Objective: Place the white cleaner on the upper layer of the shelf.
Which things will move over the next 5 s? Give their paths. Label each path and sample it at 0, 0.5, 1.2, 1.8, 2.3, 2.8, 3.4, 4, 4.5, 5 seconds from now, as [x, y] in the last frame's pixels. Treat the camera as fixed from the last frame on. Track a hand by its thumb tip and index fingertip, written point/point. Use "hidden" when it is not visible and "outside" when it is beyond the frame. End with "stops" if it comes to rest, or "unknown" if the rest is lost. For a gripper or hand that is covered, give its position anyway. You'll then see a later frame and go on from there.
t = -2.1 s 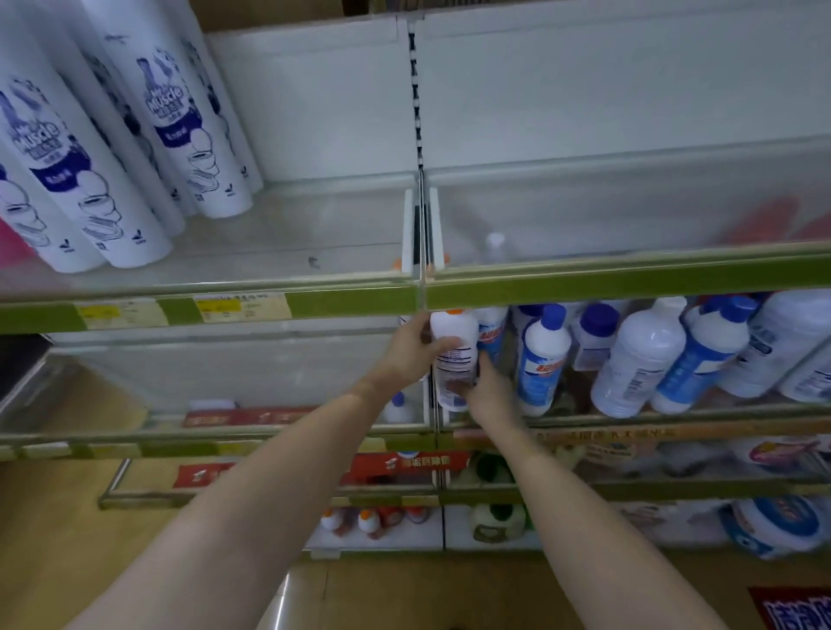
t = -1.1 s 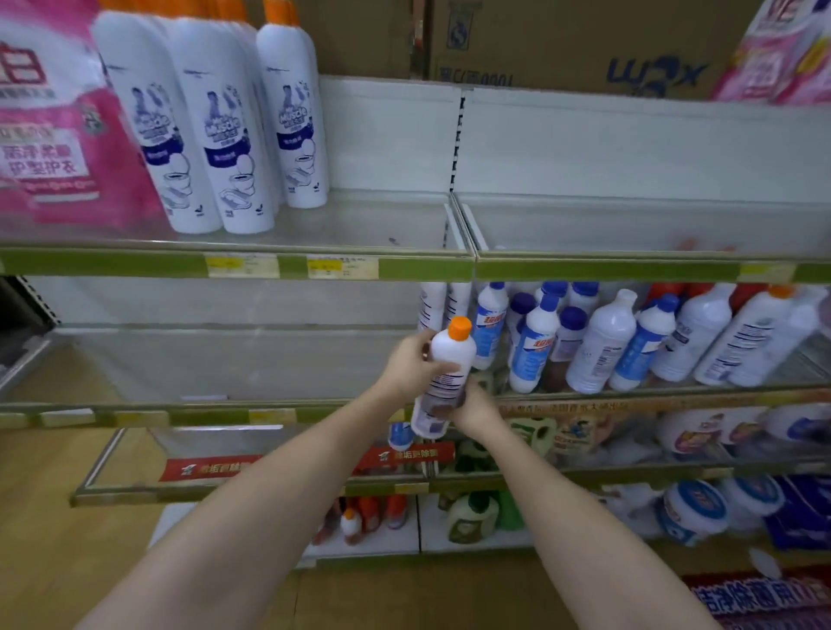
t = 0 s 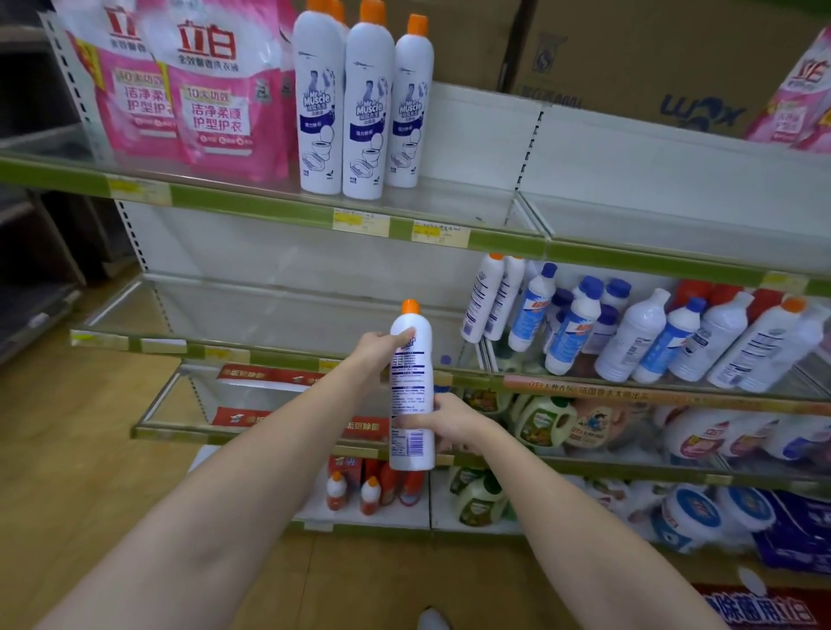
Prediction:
white cleaner bottle with orange cap: [412, 388] [381, 389] [367, 355] [369, 318] [410, 137] [414, 116] [408, 116] stops
left hand: [420, 330]/[399, 347] [409, 351]/[377, 356] [395, 290]/[385, 305] [405, 255]/[391, 266] [454, 57]/[427, 39] [438, 68]/[427, 11] [426, 64]/[417, 24] [399, 79]/[409, 31] [440, 142]/[439, 143] [495, 287]/[493, 284]
right hand: [394, 423]/[403, 410] [366, 426]/[389, 403] [346, 408]/[358, 387] [347, 367]/[358, 349] [381, 193]/[404, 187] [387, 165]/[408, 167] [389, 162]/[418, 161] [398, 165]/[420, 170] [480, 183]/[478, 192] [542, 314]/[542, 320]

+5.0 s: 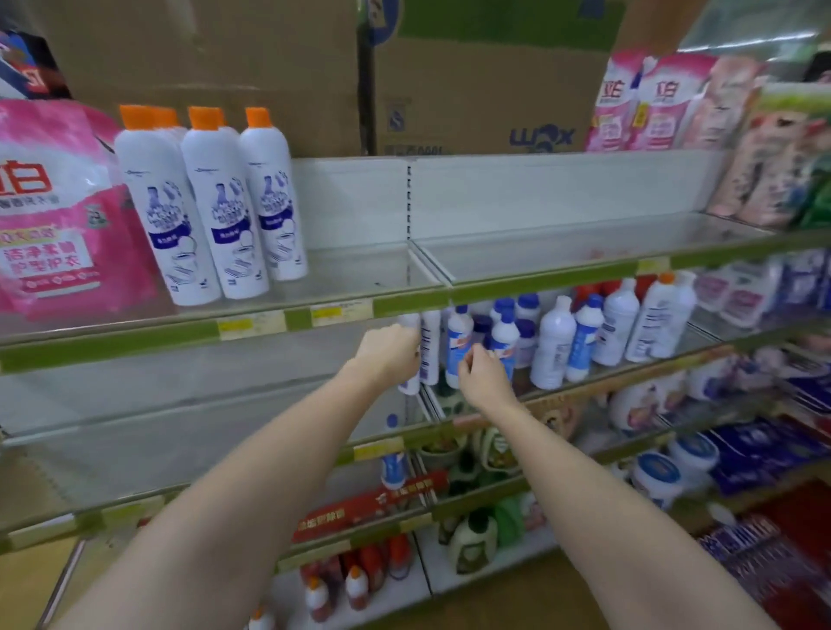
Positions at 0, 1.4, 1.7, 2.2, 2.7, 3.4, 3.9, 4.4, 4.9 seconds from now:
white cleaner bottle with orange cap: [410, 340] [419, 346] [406, 359] [389, 372] [369, 401] [298, 478] [280, 494] [284, 508] [254, 487]
left hand: [412, 349]/[411, 345] [392, 367]/[383, 358] [369, 370]/[361, 364] [375, 395]/[363, 372] [363, 401]/[352, 375] [300, 413]/[280, 419] [288, 421]/[264, 432] [303, 417]/[286, 440] [271, 420]/[258, 412]
right hand: [466, 359]/[468, 364] [404, 355]/[411, 345] [389, 363]/[395, 358] [382, 388]/[379, 380] [367, 415]/[363, 403] [308, 502]/[306, 482] [288, 518]/[286, 497] [277, 534]/[292, 510] [248, 522]/[268, 480]

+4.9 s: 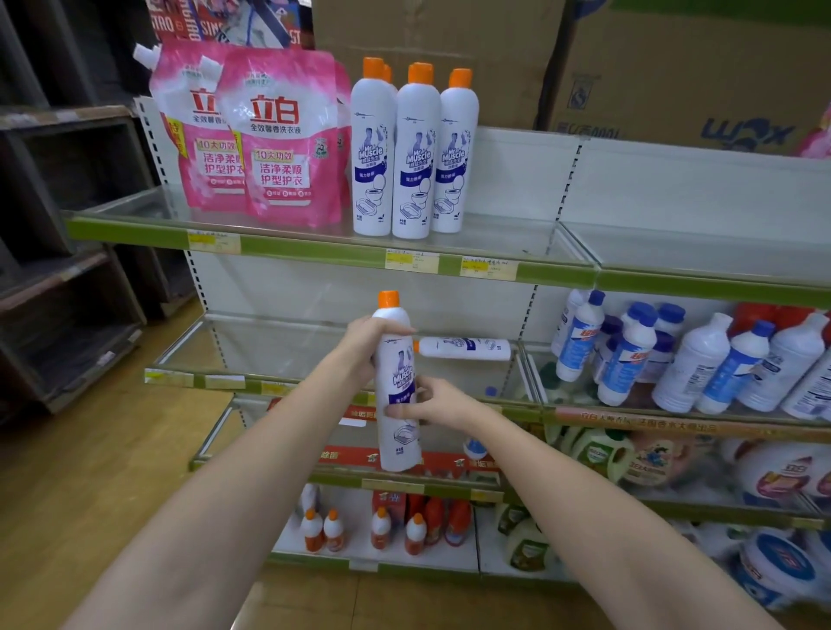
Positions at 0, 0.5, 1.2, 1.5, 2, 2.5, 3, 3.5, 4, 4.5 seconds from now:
white cleaner bottle with orange cap: [396, 384] [394, 355] [465, 155] [466, 151] [457, 164] stops
left hand: [417, 338]/[403, 332] [416, 291]/[402, 295] [507, 62]/[480, 75] [499, 82]/[478, 34] [476, 137]/[470, 79] [477, 133]/[472, 69] [455, 136]/[460, 95] [415, 249]/[410, 241] [410, 346]/[406, 341] [453, 358]/[447, 344]
right hand: [383, 412]/[397, 390] [373, 385]/[387, 364] [450, 192]/[461, 187] [449, 179]/[463, 180] [441, 190]/[457, 189] [442, 194]/[463, 198] [463, 206]/[472, 209] [467, 277]/[465, 279] [468, 356]/[466, 356] [486, 359]/[483, 346]

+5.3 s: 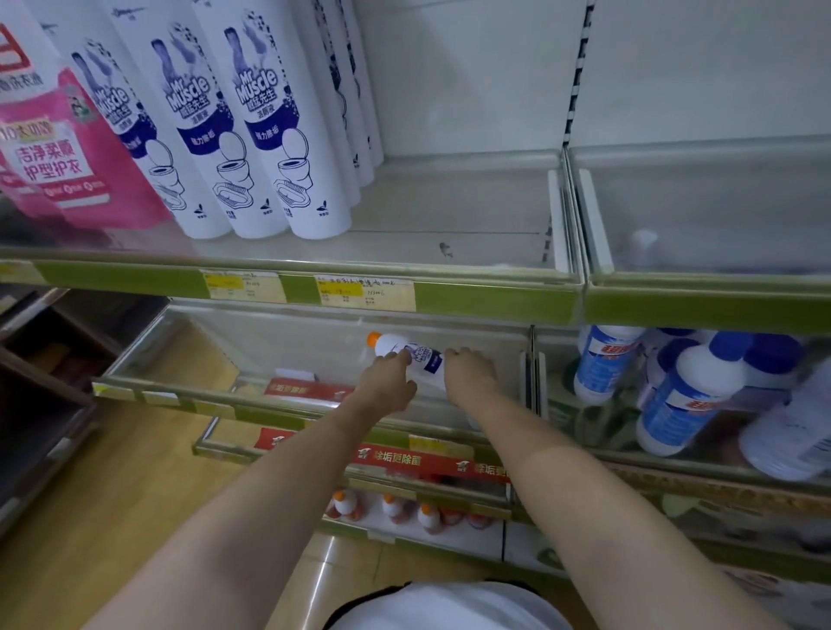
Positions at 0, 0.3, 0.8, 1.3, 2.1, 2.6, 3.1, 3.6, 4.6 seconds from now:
white cleaner bottle with orange cap: [426, 364] [423, 372] [418, 382] [337, 433] [259, 488] [247, 479] [213, 493] [194, 476] [345, 78]
left hand: [408, 380]/[405, 360] [401, 392]/[397, 373] [376, 395]/[372, 380] [322, 414]/[330, 437] [195, 467]/[260, 443] [189, 428]/[239, 453] [219, 482]/[225, 453] [143, 467]/[187, 435] outside
right hand: [459, 382]/[454, 359] [441, 409]/[454, 377] [424, 398]/[438, 389] [346, 449]/[347, 455] [228, 556]/[263, 518] [201, 552]/[246, 507] [147, 578]/[204, 529] [143, 558]/[208, 491] [310, 181]/[345, 149]

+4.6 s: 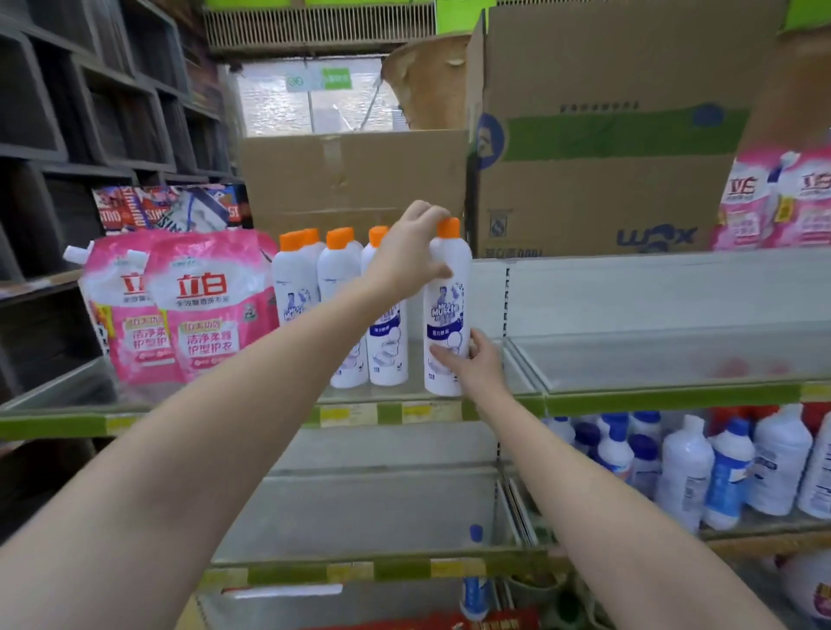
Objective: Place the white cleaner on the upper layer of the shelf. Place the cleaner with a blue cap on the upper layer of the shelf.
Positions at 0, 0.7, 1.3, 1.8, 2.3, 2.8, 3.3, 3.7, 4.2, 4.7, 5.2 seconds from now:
white cleaner bottle with orange cap: [447, 310] [429, 295] [418, 287] [421, 297] [418, 280] stops
blue-capped cleaner bottle with blue label: [614, 455] [614, 455] [614, 455] [614, 455] [614, 455] [614, 455] [614, 455] [614, 455] [607, 473] [577, 477] [490, 520]
left hand: [451, 274]/[446, 222] [430, 267]/[429, 233] [411, 253]/[421, 223] [419, 263]/[419, 227] [450, 302]/[452, 297] [522, 403]/[517, 406] [557, 497]/[558, 499] [588, 489]/[586, 487] [586, 488]/[572, 477] [595, 492]/[568, 463] [496, 495]/[473, 487]
right hand: [430, 348]/[446, 335] [417, 327]/[436, 325] [412, 325]/[426, 316] [417, 324]/[433, 311] [472, 339]/[475, 337] [593, 422]/[594, 428] [614, 517]/[615, 510] [620, 499]/[631, 485] [601, 501]/[614, 482] [574, 514]/[582, 491] [482, 551]/[491, 527]

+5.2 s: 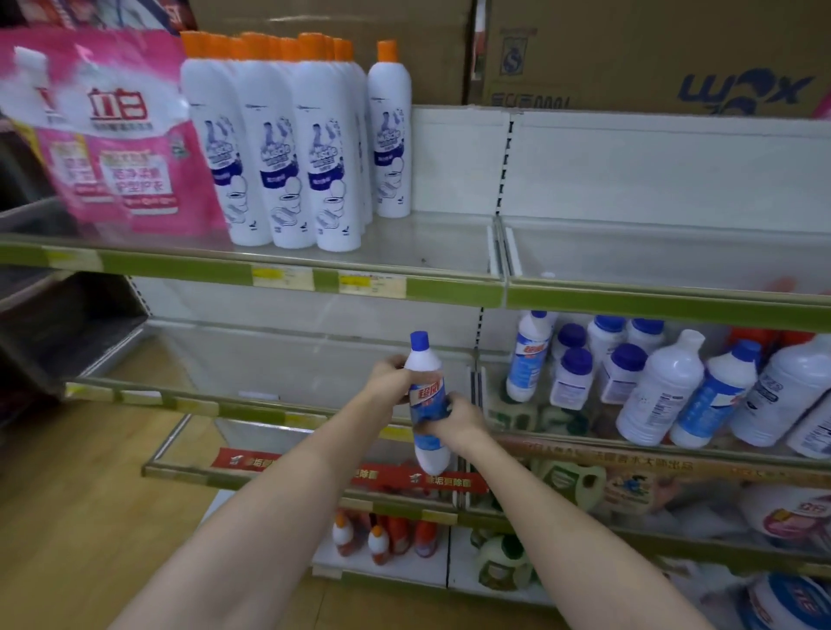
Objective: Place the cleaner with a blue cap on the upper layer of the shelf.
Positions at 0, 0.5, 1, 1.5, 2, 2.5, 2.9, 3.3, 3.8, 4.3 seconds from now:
blue-capped cleaner bottle with blue label: [427, 401] [332, 419] [273, 435] [242, 431] [246, 420] [273, 357] [334, 215] [418, 158] [453, 148] [458, 144]
left hand: [437, 380]/[420, 369] [341, 363]/[333, 381] [283, 363]/[291, 388] [258, 356]/[282, 388] [255, 340]/[291, 372] [282, 281]/[309, 301] [342, 120]/[358, 151] [426, 78]/[428, 121] [459, 94]/[450, 102] [460, 92]/[446, 96]
right hand: [413, 427]/[431, 408] [310, 445]/[341, 422] [231, 469]/[272, 453] [209, 476]/[253, 441] [216, 470]/[250, 438] [260, 407]/[276, 385] [319, 278]/[339, 247] [405, 211]/[415, 188] [435, 197]/[462, 173] [442, 190]/[466, 174]

